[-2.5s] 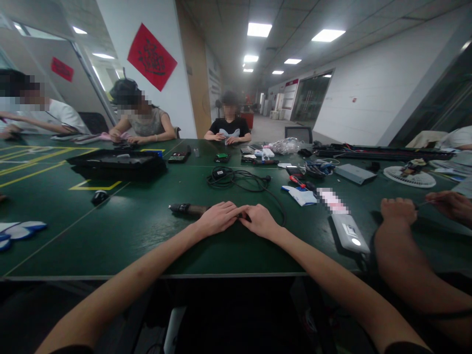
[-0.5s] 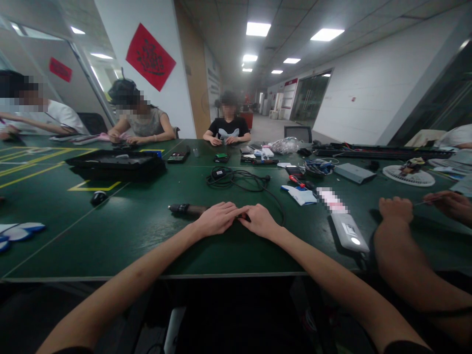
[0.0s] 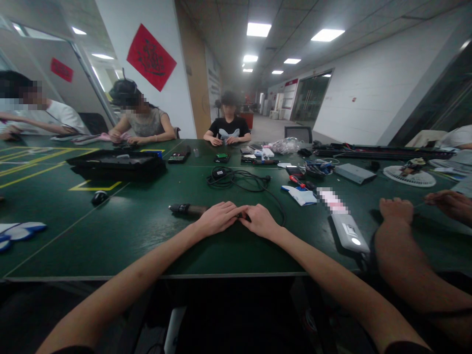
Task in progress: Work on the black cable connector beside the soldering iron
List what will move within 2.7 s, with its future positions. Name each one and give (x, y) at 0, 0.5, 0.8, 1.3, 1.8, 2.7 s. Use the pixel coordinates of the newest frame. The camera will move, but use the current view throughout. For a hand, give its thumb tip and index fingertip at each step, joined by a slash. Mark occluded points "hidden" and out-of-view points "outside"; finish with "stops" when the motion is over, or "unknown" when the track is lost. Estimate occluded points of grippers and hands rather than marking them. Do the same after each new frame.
black and brown soldering iron: (203, 211) (203, 212) (203, 211) (203, 212) (160, 209) (93, 233)
black cable with connector: (245, 216) (244, 215) (243, 216) (245, 215) (211, 199) (150, 194)
left hand: (236, 219)/(247, 206) (235, 219)/(248, 207) (235, 219)/(248, 205) (237, 218)/(249, 204) (199, 195)/(206, 183) (151, 196)/(138, 198)
right hand: (241, 219)/(244, 217) (241, 219)/(244, 217) (241, 219)/(244, 217) (241, 219)/(245, 217) (248, 210)/(247, 205) (250, 210)/(247, 205)

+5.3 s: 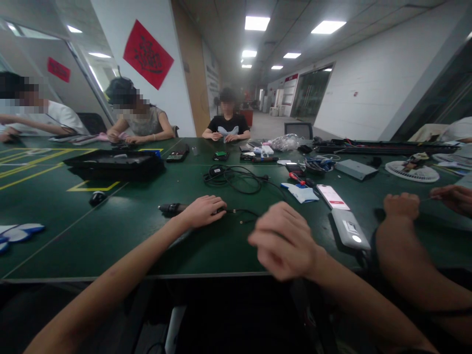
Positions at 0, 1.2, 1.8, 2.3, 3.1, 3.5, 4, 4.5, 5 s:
black and brown soldering iron: (190, 209) (204, 212) stops
black cable with connector: (240, 211) (247, 218) stops
left hand: (225, 213)/(227, 209) (237, 220)/(237, 214) (240, 217)/(241, 212) (240, 218)/(241, 214) (240, 219)/(241, 215) (241, 218)/(241, 214) (241, 219)/(242, 214) (240, 219)/(245, 213) (241, 218)/(238, 218)
right hand: (315, 202)/(318, 208) (248, 222)/(245, 223) (246, 218)/(249, 218) stops

